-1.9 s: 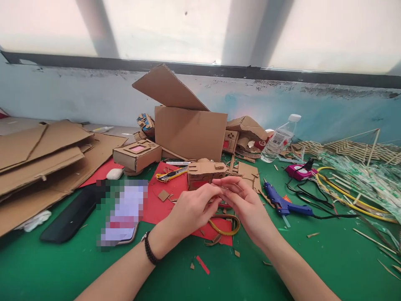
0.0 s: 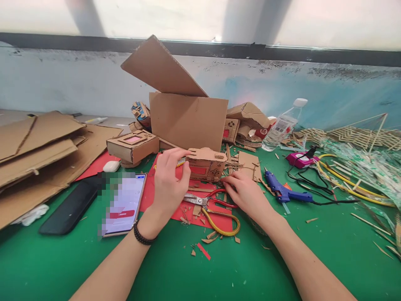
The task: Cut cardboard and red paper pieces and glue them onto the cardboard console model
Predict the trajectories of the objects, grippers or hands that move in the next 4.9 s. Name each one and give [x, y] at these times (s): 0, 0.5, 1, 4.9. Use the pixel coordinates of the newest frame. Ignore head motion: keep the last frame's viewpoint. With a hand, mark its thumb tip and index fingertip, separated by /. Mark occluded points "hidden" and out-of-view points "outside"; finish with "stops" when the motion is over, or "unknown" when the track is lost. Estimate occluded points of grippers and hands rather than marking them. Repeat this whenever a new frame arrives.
right hand: [226, 183]/[222, 184] [223, 182]/[218, 184] [194, 203]/[193, 191] [225, 182]/[215, 180]

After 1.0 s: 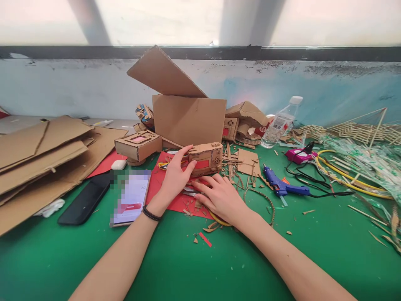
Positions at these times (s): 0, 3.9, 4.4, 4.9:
right hand: [195, 196]/[194, 186] [223, 176]/[213, 174] [222, 176]/[213, 174] [225, 169]/[221, 167]

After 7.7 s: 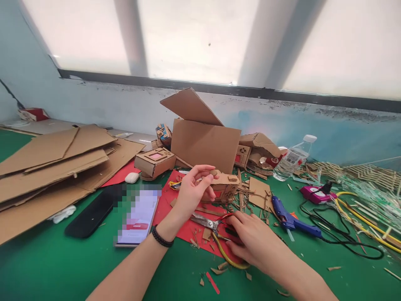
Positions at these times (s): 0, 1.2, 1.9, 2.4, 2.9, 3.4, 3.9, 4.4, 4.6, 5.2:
red and yellow handled scissors: [217, 228] [239, 211] [237, 209] [236, 207] [237, 207] [239, 208] [245, 206] [241, 210] stops
small cardboard piece: [215, 174] [228, 185] [229, 188] [229, 188] [230, 189] [231, 189] [228, 183] [234, 191] stops
left hand: [214, 175]/[214, 170] [228, 185]/[226, 182] [228, 186]/[225, 186] [227, 187]/[225, 188] [230, 189]/[226, 189] [233, 190]/[227, 189] [231, 186]/[225, 184] [236, 192]/[228, 192] stops
right hand: [234, 239]/[230, 232] [234, 227]/[225, 217] [228, 219]/[226, 220] [228, 221]/[225, 221] [225, 219]/[229, 224] [227, 217]/[233, 224] [232, 213]/[239, 221] [229, 217]/[232, 219] [228, 216]/[233, 221] [231, 217]/[240, 220]

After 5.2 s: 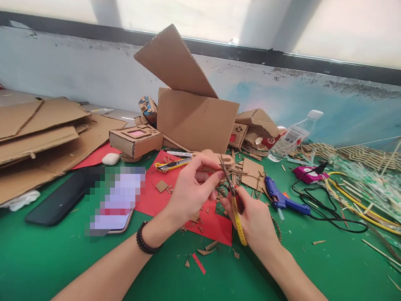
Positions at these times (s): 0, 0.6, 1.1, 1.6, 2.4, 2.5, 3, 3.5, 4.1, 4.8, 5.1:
red and yellow handled scissors: [232, 191] [232, 190] [232, 192] [232, 191] [230, 192] [230, 191] [231, 191] [232, 191] [233, 191] [241, 186] [233, 191]
small cardboard piece: [223, 172] [215, 162] [225, 171] [224, 172] [223, 173] [223, 172] [221, 172] [225, 176] [222, 174] [214, 161] [220, 167]
left hand: [227, 172]/[217, 172] [221, 163]/[212, 161] [230, 173]/[218, 172] [229, 172]/[218, 172] [229, 173]/[216, 174] [229, 173]/[216, 174] [227, 172]/[217, 172] [230, 176]/[221, 175] [227, 174]/[218, 168] [218, 161]/[212, 164] [224, 168]/[210, 174]
right hand: [221, 200]/[230, 203] [222, 198]/[233, 208] [220, 200]/[223, 202] [220, 201]/[225, 201] [219, 199]/[227, 203] [219, 199]/[228, 204] [222, 196]/[232, 203] [219, 199]/[228, 202] [221, 198]/[233, 203] [226, 192]/[227, 193] [219, 201]/[221, 196]

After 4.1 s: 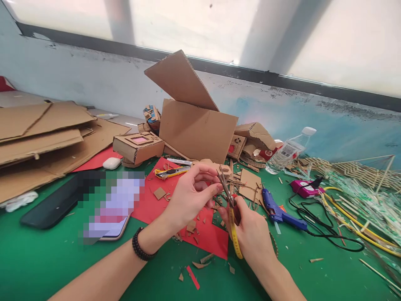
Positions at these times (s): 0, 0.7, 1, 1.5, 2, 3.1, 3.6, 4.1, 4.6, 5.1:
red and yellow handled scissors: [231, 201] [239, 197] [231, 202] [230, 199] [230, 198] [233, 201] [231, 200] [231, 202] stops
small cardboard piece: [221, 184] [213, 170] [219, 177] [221, 183] [222, 186] [218, 179] [222, 184] [217, 177] [220, 181] [221, 182]
left hand: [225, 184]/[217, 177] [217, 171]/[211, 174] [223, 178]/[209, 184] [226, 187]/[219, 181] [230, 190]/[216, 186] [224, 182]/[213, 174] [226, 186]/[216, 179] [221, 180]/[210, 171] [226, 183]/[216, 183] [225, 183]/[217, 184]
right hand: [219, 208]/[230, 214] [223, 203]/[225, 203] [217, 211]/[219, 206] [219, 209]/[225, 210] [218, 209]/[228, 212] [226, 207]/[234, 209] [222, 207]/[233, 212] [223, 206]/[235, 217] [219, 209]/[230, 217] [215, 211]/[227, 218]

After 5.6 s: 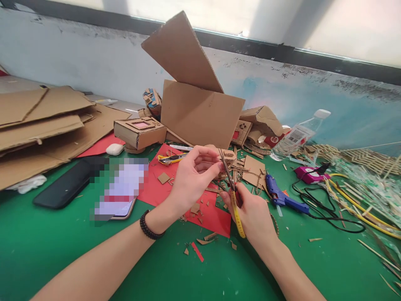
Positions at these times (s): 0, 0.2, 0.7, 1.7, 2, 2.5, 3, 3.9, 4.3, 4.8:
red and yellow handled scissors: [232, 186] [232, 185] [232, 186] [256, 178] [265, 180] [268, 179] [275, 176] [195, 221] stops
small cardboard piece: [221, 161] [221, 161] [222, 163] [229, 164] [236, 185] [239, 182] [225, 160] [189, 136] [221, 168] [240, 164]
left hand: [227, 163]/[217, 158] [229, 164]/[217, 157] [227, 165]/[218, 156] [231, 170]/[231, 163] [237, 187]/[240, 165] [247, 188]/[246, 182] [228, 161]/[230, 158] [191, 134]/[188, 133] [226, 174]/[228, 163] [207, 157]/[208, 145]
right hand: [222, 192]/[232, 199] [224, 192]/[234, 200] [224, 190]/[234, 199] [238, 184]/[234, 185] [239, 184]/[240, 194] [241, 184]/[240, 193] [252, 176]/[247, 185] [202, 236]/[202, 220] [224, 167]/[219, 169] [240, 167]/[238, 173]

